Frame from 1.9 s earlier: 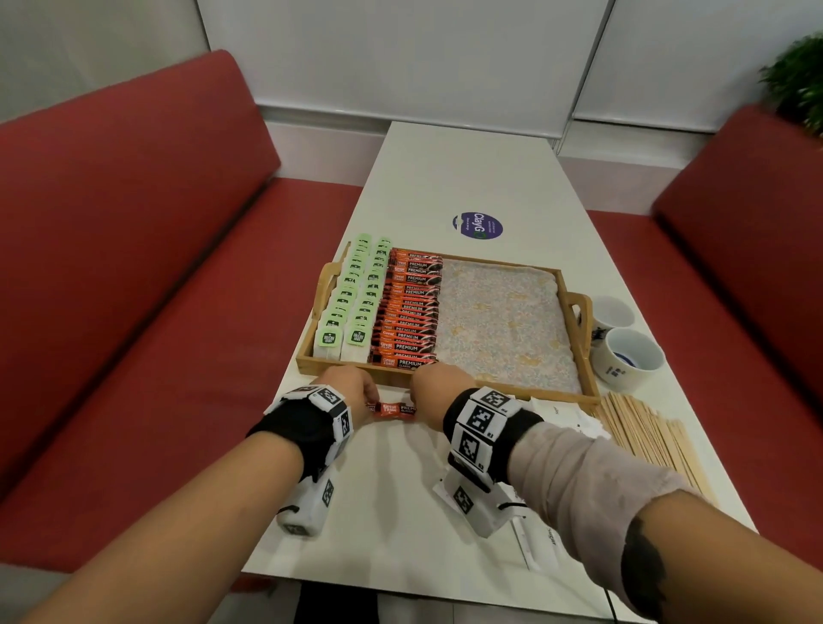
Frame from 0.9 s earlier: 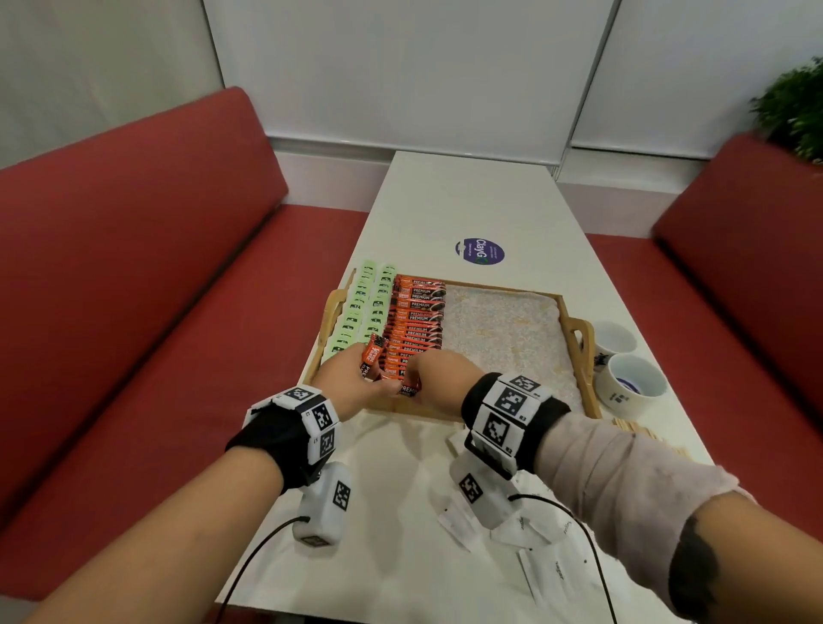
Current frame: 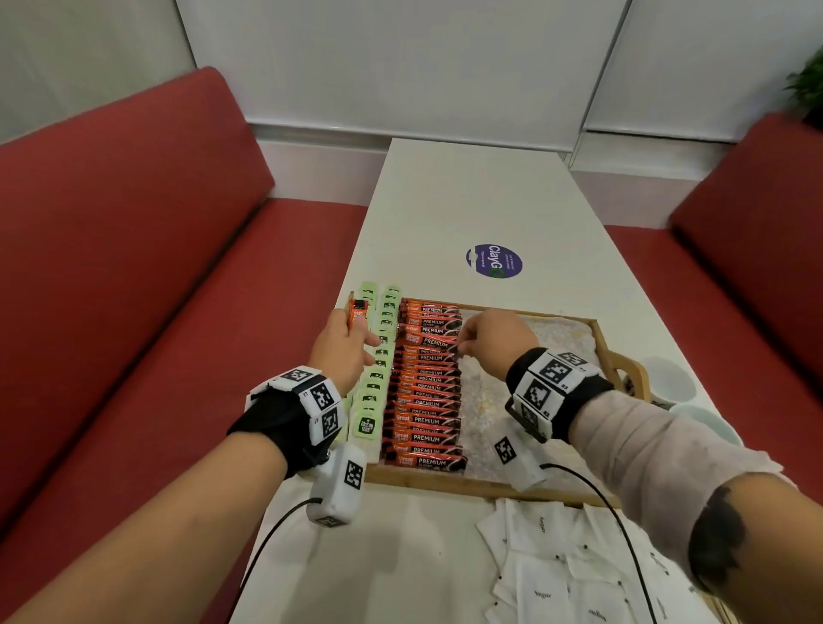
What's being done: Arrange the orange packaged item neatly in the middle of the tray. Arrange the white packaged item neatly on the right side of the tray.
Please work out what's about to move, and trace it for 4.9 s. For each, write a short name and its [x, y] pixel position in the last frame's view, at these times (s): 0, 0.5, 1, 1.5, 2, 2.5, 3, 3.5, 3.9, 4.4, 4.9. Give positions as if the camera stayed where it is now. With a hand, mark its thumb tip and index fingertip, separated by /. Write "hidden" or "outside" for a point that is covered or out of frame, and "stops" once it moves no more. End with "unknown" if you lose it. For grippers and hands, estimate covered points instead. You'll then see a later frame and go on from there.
orange coffee stick sachet: [358, 310] [363, 309] [371, 318] [381, 323] [384, 335] [410, 333] [428, 358] [427, 361] [430, 361] [425, 365] [425, 365]
left hand: [357, 312]/[365, 321] [363, 308]/[372, 316] [371, 315]/[378, 323] [385, 319]/[383, 318] [385, 322]/[379, 321] [397, 319]/[390, 317] [395, 342]/[398, 344] [395, 349]/[396, 346] [412, 352]/[398, 343] [474, 441]/[455, 426] [557, 520]/[546, 501]
right hand: [462, 349]/[461, 355] [454, 342]/[458, 347] [454, 343]/[460, 343] [457, 344]/[466, 339] [445, 359]/[457, 342] [425, 344]/[434, 338] [454, 358]/[459, 358] [457, 360]/[460, 354] [463, 360]/[473, 351] [521, 442]/[529, 433] [593, 566]/[588, 506]

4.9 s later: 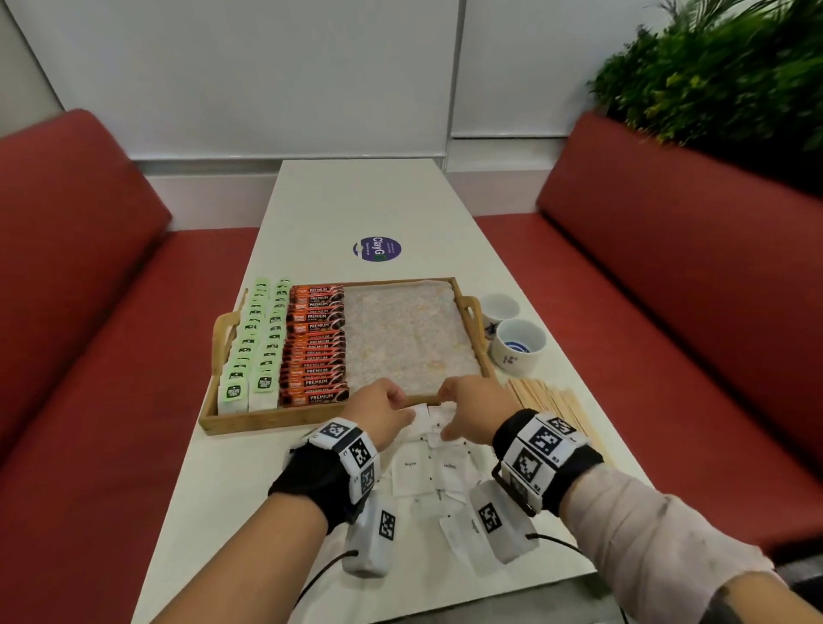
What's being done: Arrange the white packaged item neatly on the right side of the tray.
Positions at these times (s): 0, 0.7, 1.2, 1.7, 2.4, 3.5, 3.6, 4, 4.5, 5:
stack of white sugar packets: [419, 425] [430, 424] [422, 418] [417, 424] [392, 379] [324, 427] [322, 432] [315, 457] [309, 459] [307, 445]
left hand: [413, 409]/[404, 398] [414, 436]/[423, 421] [413, 435]/[419, 421] [399, 437]/[411, 420] [373, 342]/[431, 361] [335, 423]/[330, 389] [333, 430]/[328, 395] [328, 452]/[323, 414] [316, 445]/[320, 414] [322, 443]/[334, 415]
right hand: [441, 433]/[438, 398] [440, 436]/[442, 402] [440, 431]/[433, 409] [435, 424]/[427, 400] [402, 390]/[394, 371] [408, 502]/[383, 461] [406, 489]/[382, 461] [404, 473]/[377, 461] [350, 448]/[350, 445] [341, 469]/[339, 449]

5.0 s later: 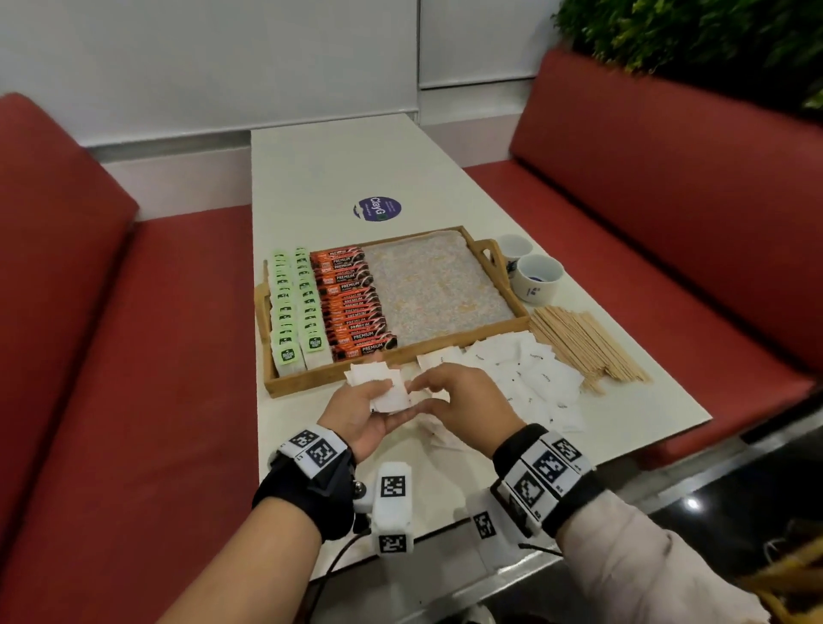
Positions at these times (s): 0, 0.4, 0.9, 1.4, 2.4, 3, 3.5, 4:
stack of white sugar packets: [381, 386] [381, 402] [373, 413] [379, 373] [384, 315] [393, 292] [362, 262] [342, 248]
white sugar packet: hidden hidden hidden [380, 367] [418, 297] [465, 261] [412, 207] [376, 226]
left hand: [393, 382]/[397, 358] [393, 398]/[390, 370] [384, 407]/[382, 381] [356, 339]/[405, 345] [391, 299]/[408, 298] [400, 278]/[404, 274] [363, 253]/[367, 248] [342, 240]/[340, 224]
right hand: [417, 400]/[410, 384] [434, 435]/[440, 402] [457, 408]/[441, 388] [410, 387]/[389, 373] [402, 324]/[402, 305] [431, 285]/[440, 284] [411, 229]/[415, 233] [383, 244]/[384, 246]

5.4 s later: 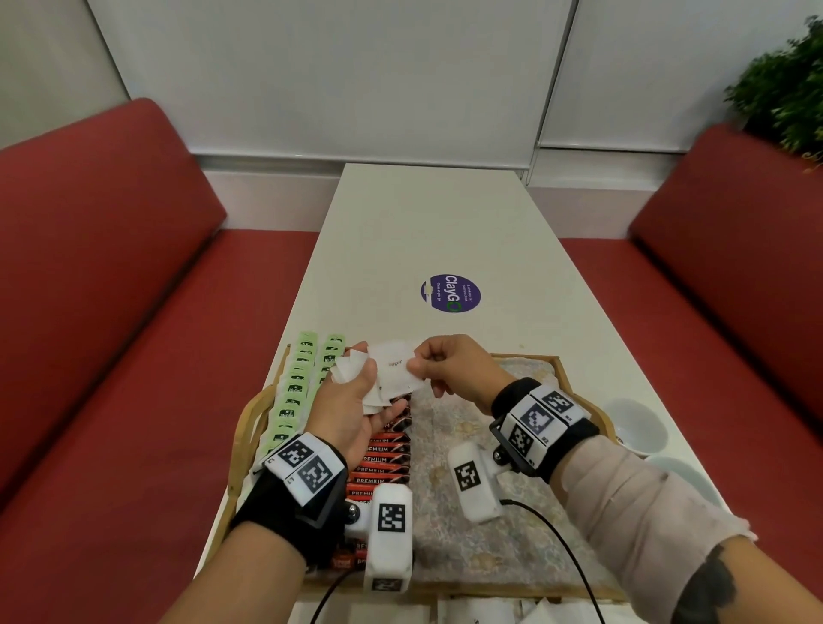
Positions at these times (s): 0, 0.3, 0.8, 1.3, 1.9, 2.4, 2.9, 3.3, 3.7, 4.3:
white sugar packet: [397, 367] [431, 353] [426, 367] [424, 366] [424, 365] [422, 363] stops
white sugar packet: hidden hidden hidden hidden [380, 369] [401, 366] [432, 374] [424, 370] stops
white sugar packet: hidden hidden hidden hidden hidden hidden hidden hidden [375, 368] [390, 349]
left hand: [373, 360]/[372, 340] [363, 361]/[363, 339] [367, 359]/[365, 338] [372, 357]/[373, 341] [377, 370]/[377, 346] [379, 367]/[374, 344] [370, 367]/[366, 342] [373, 368]/[369, 346] [372, 375]/[376, 353] [391, 359]/[382, 340]
right hand: [407, 363]/[418, 370] [444, 359]/[448, 364] [436, 371]/[438, 375] [437, 374]/[446, 384] [435, 350]/[441, 366] [407, 356]/[423, 367] [438, 373]/[449, 379] [425, 365]/[437, 369] [428, 365]/[444, 375] [402, 324]/[389, 308]

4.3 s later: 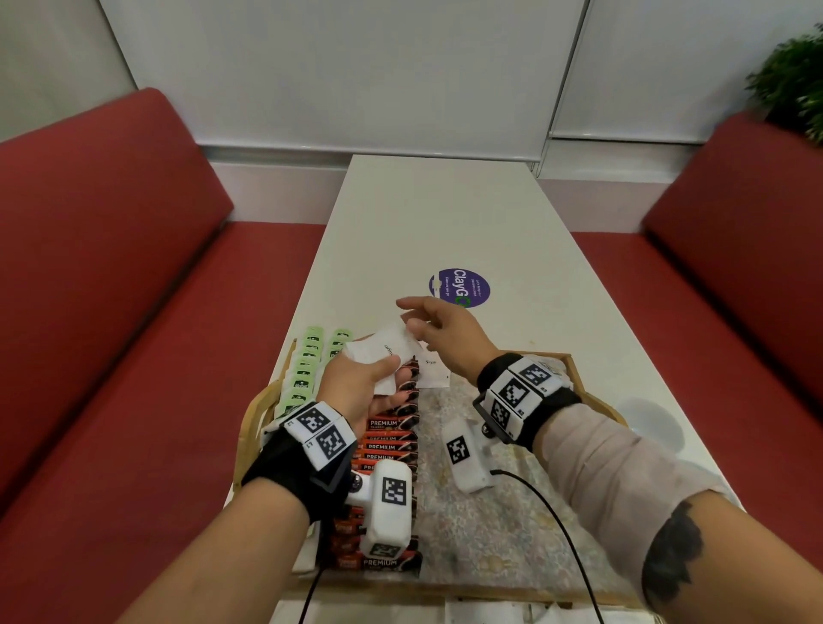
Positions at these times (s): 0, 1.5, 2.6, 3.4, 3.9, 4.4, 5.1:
stack of white sugar packets: [369, 360] [361, 356] [360, 350] [356, 349] [356, 353] [368, 359] [424, 383]
white sugar packet: [397, 345] [436, 375] hidden [428, 373] stops
white sugar packet: hidden hidden [400, 352] [443, 370] [432, 381] [434, 385] [443, 389]
left hand: [398, 355]/[390, 336] [376, 346]/[371, 328] [385, 350]/[373, 327] [373, 343]/[369, 331] [371, 347]/[370, 333] [377, 359]/[387, 345] [428, 385]/[437, 381]
right hand: [411, 320]/[397, 302] [446, 370]/[456, 379] [392, 361]/[417, 368] [455, 354]/[457, 349] [437, 367]/[448, 362] [436, 381]/[454, 367] [440, 346]/[441, 345]

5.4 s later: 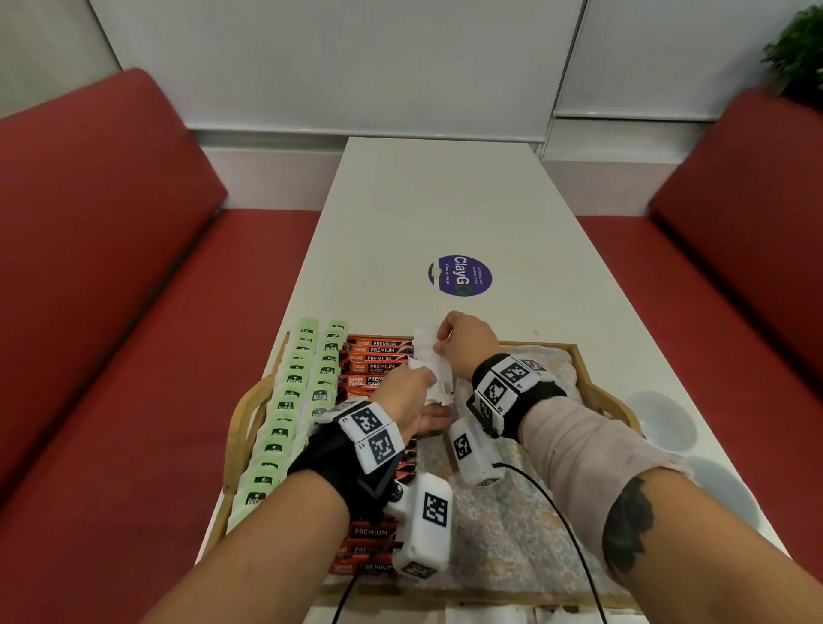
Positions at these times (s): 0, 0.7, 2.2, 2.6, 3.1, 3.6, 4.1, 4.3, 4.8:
stack of white sugar packets: [428, 378] [430, 377] [432, 376] [412, 352] [376, 341] [370, 338] [373, 339] [378, 340] [406, 345]
white sugar packet: hidden hidden hidden [431, 345] [423, 349] [446, 375] [435, 383] stops
left hand: [431, 384]/[442, 378] [432, 382]/[448, 366] [434, 383]/[452, 370] [427, 357]/[429, 339] [403, 345]/[394, 328] [372, 333]/[381, 322] [373, 335]/[376, 322] [377, 346]/[378, 323] [405, 343]/[397, 332]
right hand: [439, 343]/[442, 338] [451, 338]/[448, 338] [455, 353]/[437, 329] [447, 317]/[434, 324] [436, 341]/[442, 346] [462, 384]/[468, 388] [451, 385]/[458, 399] [451, 382]/[459, 395] [424, 335]/[424, 342]

